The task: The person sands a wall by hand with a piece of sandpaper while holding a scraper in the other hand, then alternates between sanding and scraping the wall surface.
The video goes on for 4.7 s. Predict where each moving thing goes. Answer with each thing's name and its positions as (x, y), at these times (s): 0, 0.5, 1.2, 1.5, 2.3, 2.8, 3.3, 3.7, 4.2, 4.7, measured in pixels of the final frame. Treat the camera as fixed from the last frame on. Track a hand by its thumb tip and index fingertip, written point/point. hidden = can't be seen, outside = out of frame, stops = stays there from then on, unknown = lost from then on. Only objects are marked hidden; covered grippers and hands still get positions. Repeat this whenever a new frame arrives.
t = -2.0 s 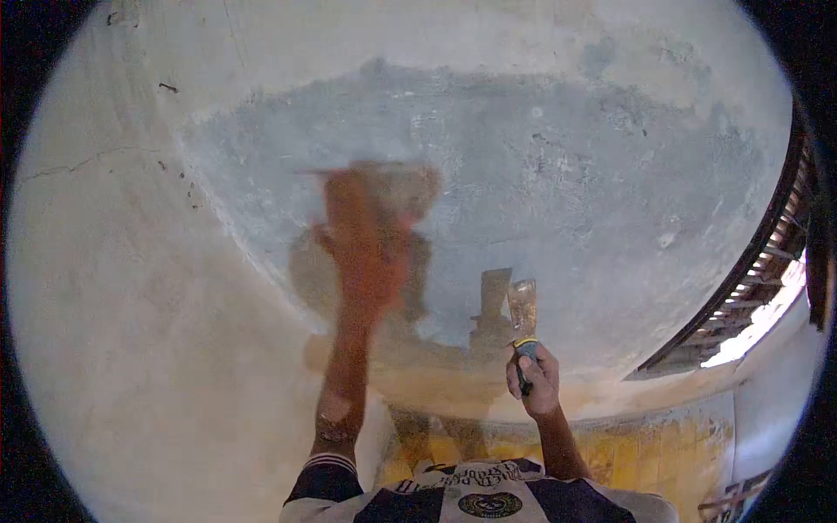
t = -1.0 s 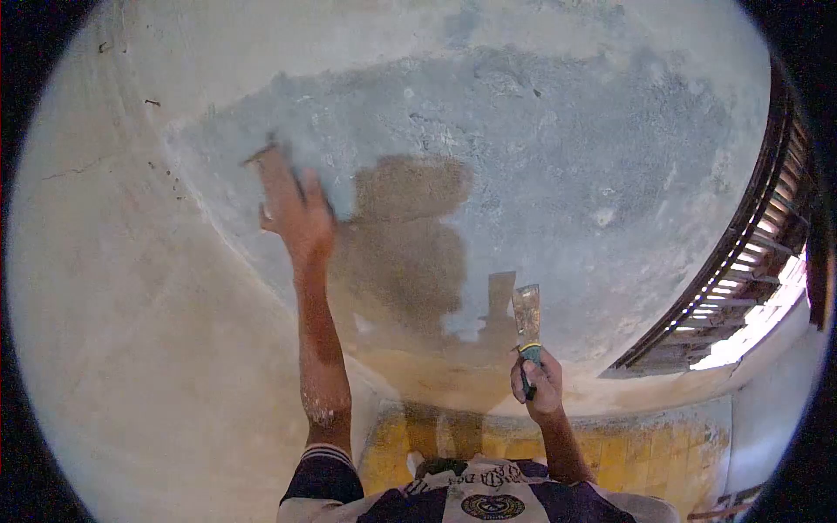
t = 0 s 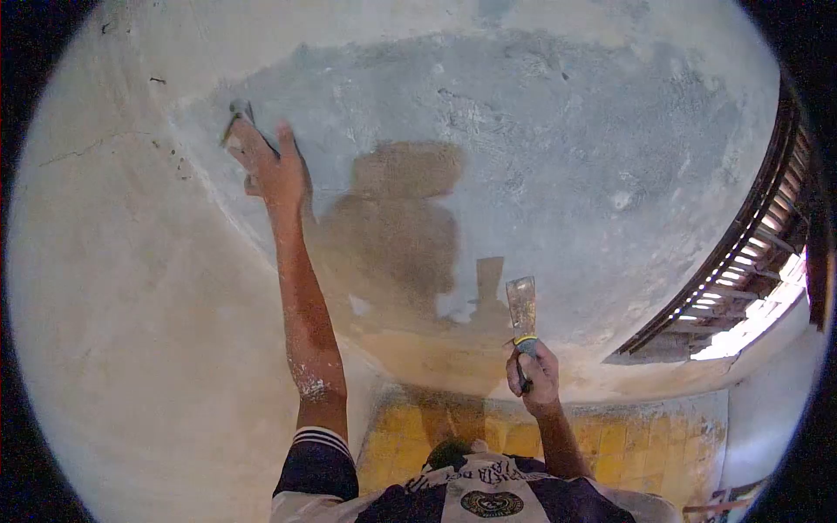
piece of sandpaper: (243, 135) (277, 130) (344, 172) (404, 215) (404, 251) (413, 247) (473, 221) (498, 209) (563, 214) (553, 201)
metal scraper with dark handle: (523, 332) (525, 331) (529, 332) (530, 333) (542, 335) (548, 328) (559, 318) (580, 312) (610, 291) (618, 294)
left hand: (285, 123)/(238, 122) (338, 136)/(289, 120) (404, 194)/(354, 167) (459, 255)/(412, 219) (459, 265)/(405, 242) (463, 260)/(420, 242) (514, 243)/(482, 215) (541, 235)/(508, 205) (582, 249)/(566, 211) (581, 236)/(560, 201)
right hand: (524, 354)/(510, 348) (523, 352)/(508, 345) (528, 351)/(512, 346) (525, 352)/(511, 345) (537, 352)/(526, 346) (544, 342)/(535, 337) (556, 329)/(548, 325) (576, 323)/(572, 319) (605, 303)/(599, 300) (615, 305)/(608, 300)

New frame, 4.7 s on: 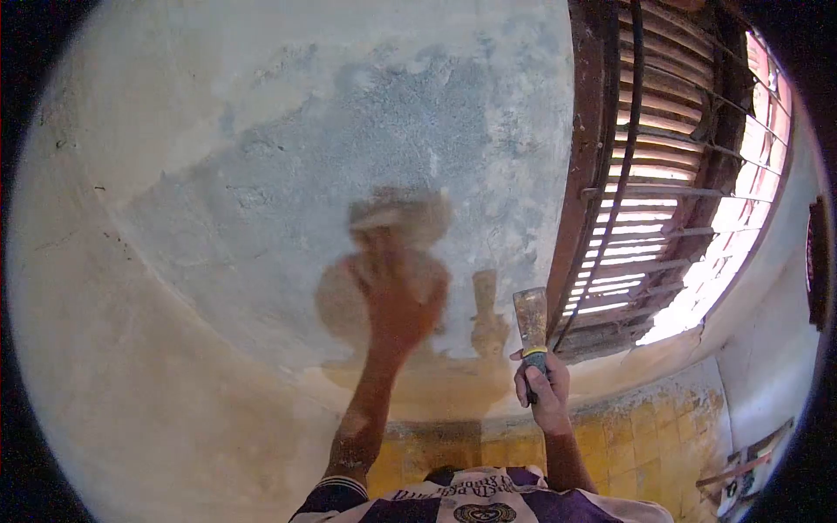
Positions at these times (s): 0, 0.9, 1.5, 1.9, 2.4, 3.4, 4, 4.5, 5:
piece of sandpaper: (379, 233) (277, 208) (287, 205) (305, 178) (417, 146) (463, 73) (496, 57) (503, 93) (436, 42)
metal scraper with dark handle: (534, 345) (484, 375) (490, 380) (516, 358) (522, 349) (568, 322) (637, 333) (607, 380) (611, 391)
left hand: (443, 275)/(389, 229) (342, 259)/(284, 213) (366, 259)/(299, 206) (388, 222)/(310, 171) (484, 214)/(427, 139) (518, 137)/(493, 73) (570, 135)/(509, 52) (578, 166)/(500, 76) (545, 100)/(421, 29)
right hand: (532, 366)/(519, 358) (482, 403)/(466, 393) (491, 406)/(471, 397) (516, 386)/(500, 375) (523, 378)/(509, 369) (573, 345)/(552, 339) (648, 357)/(619, 355) (628, 402)/(602, 400) (627, 412)/(611, 409)

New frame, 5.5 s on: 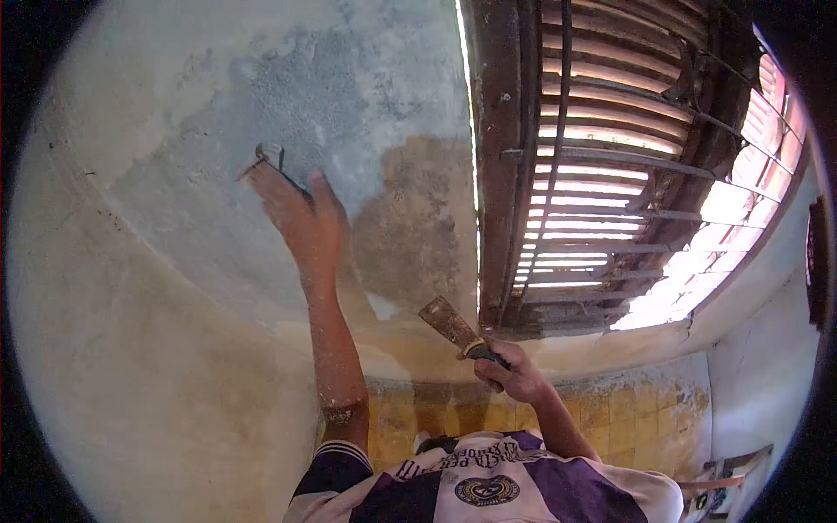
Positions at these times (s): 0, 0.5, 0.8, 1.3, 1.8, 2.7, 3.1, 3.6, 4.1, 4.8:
piece of sandpaper: (267, 174) (308, 177) (242, 159) (299, 177) (295, 161) (242, 174) (254, 173) (221, 185) (200, 198) (263, 197)
metal scraper with dark handle: (467, 340) (453, 337) (452, 333) (460, 316) (438, 322) (399, 327) (385, 329) (401, 325) (387, 337) (381, 324)
left hand: (325, 173)/(264, 160) (384, 203)/(319, 162) (313, 163)/(253, 143) (355, 204)/(300, 165) (349, 195)/(298, 152) (308, 200)/(248, 165) (310, 209)/(263, 167) (276, 204)/(234, 174) (251, 208)/(206, 189) (304, 222)/(255, 195)
right hand: (475, 366)/(466, 358) (461, 360)/(450, 359) (457, 354)/(446, 351) (458, 338)/(447, 330) (437, 345)/(430, 340) (398, 352)/(396, 352) (378, 357)/(377, 347) (387, 349)/(389, 340) (373, 357)/(376, 346) (402, 338)/(370, 337)

